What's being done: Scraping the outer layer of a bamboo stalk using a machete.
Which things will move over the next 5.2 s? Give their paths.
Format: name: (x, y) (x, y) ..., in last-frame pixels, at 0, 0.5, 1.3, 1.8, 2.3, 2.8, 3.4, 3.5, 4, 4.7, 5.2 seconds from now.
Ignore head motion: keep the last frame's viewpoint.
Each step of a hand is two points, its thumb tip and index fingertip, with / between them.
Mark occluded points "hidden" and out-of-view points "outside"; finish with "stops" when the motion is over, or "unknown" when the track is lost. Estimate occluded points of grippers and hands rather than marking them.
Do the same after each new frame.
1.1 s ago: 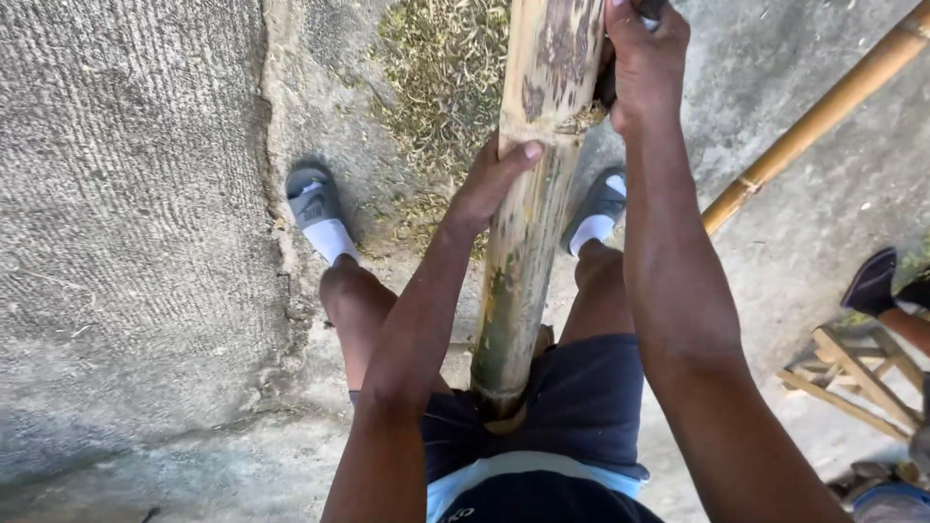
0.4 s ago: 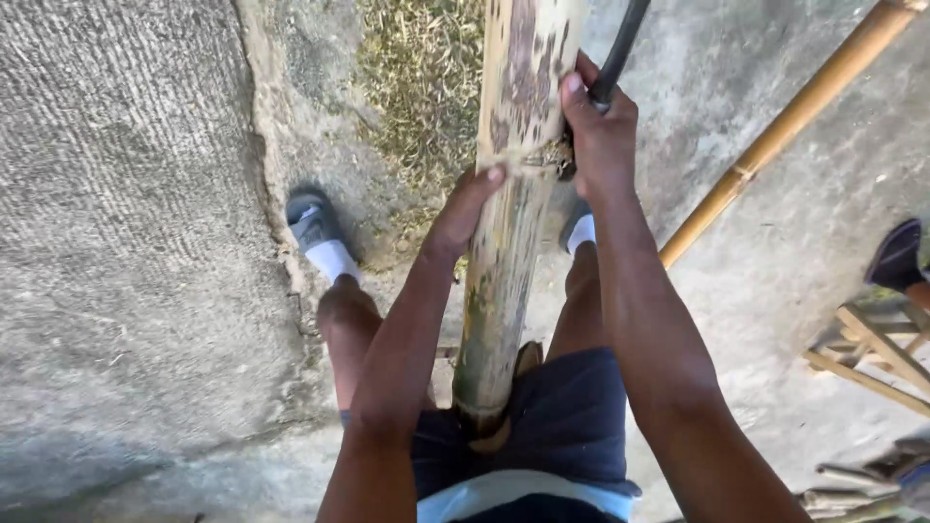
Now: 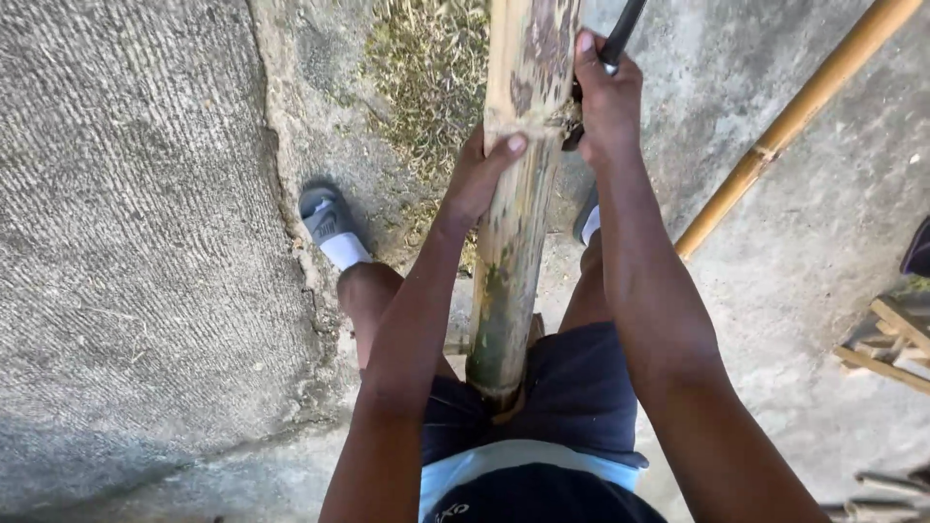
thick partly scraped bamboo stalk: (526, 153) (506, 175) (507, 180) (509, 176) (498, 176) (500, 175) (499, 190) (499, 188) (491, 197) (493, 179) (496, 146)
machete with black handle: (622, 32) (590, 56) (597, 95) (598, 88) (580, 86) (577, 89) (563, 111) (564, 111) (559, 105) (552, 89) (563, 62)
flat beige pad: (511, 407) (511, 407) (535, 356) (533, 353) (535, 342) (539, 343) (524, 369) (510, 378) (491, 395) (511, 387) (511, 387)
left hand: (521, 137)/(515, 115) (455, 269)/(492, 259) (527, 407)/(526, 400) (532, 432)/(527, 419) (557, 373)/(554, 358) (544, 368)/(541, 350) (477, 410)/(481, 401) (464, 418)/(466, 419) (442, 394)/(436, 384) (510, 282)/(485, 260) (516, 252)/(488, 236)
right hand: (580, 40)/(576, 38) (560, 71)/(558, 75) (575, 107)/(560, 104) (578, 97)/(560, 93) (566, 92)/(542, 88) (560, 91)/(540, 88) (549, 113)/(533, 106) (549, 115)/(532, 107) (536, 132)/(527, 122) (531, 124)/(525, 134) (536, 79)/(532, 79)

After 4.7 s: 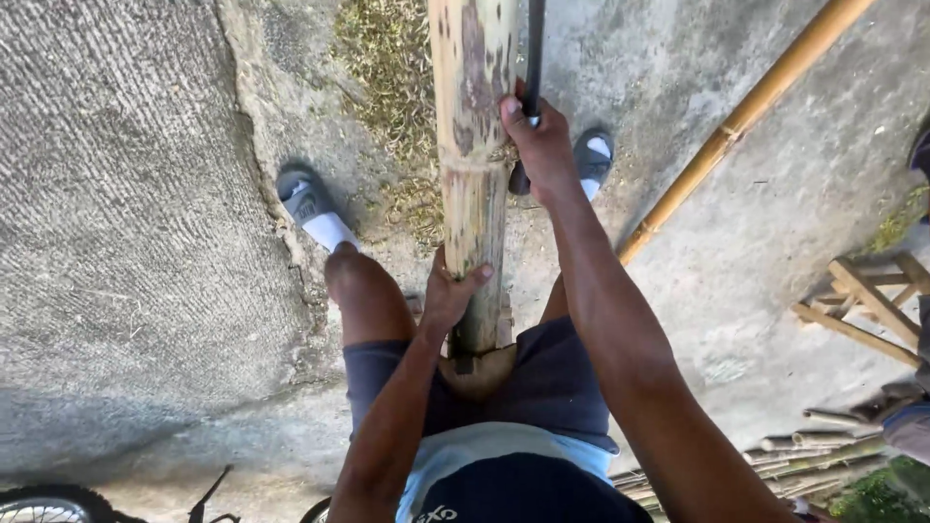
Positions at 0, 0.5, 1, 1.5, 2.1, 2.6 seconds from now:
thick partly scraped bamboo stalk: (474, 160) (476, 125) (472, 129) (465, 137) (470, 165) (470, 165)
machete with black handle: (533, 65) (544, 35) (462, 144) (434, 134) (442, 199) (439, 182)
left hand: (488, 269)/(466, 243) (494, 239)/(467, 220) (496, 234)/(471, 216) (499, 261)/(456, 236) (387, 174)/(363, 175) (374, 166)/(353, 173)
right hand: (509, 105)/(505, 113) (514, 55)/(512, 53) (516, 217)/(527, 214) (518, 192)/(520, 174) (502, 194)/(513, 205) (503, 179)/(508, 192)

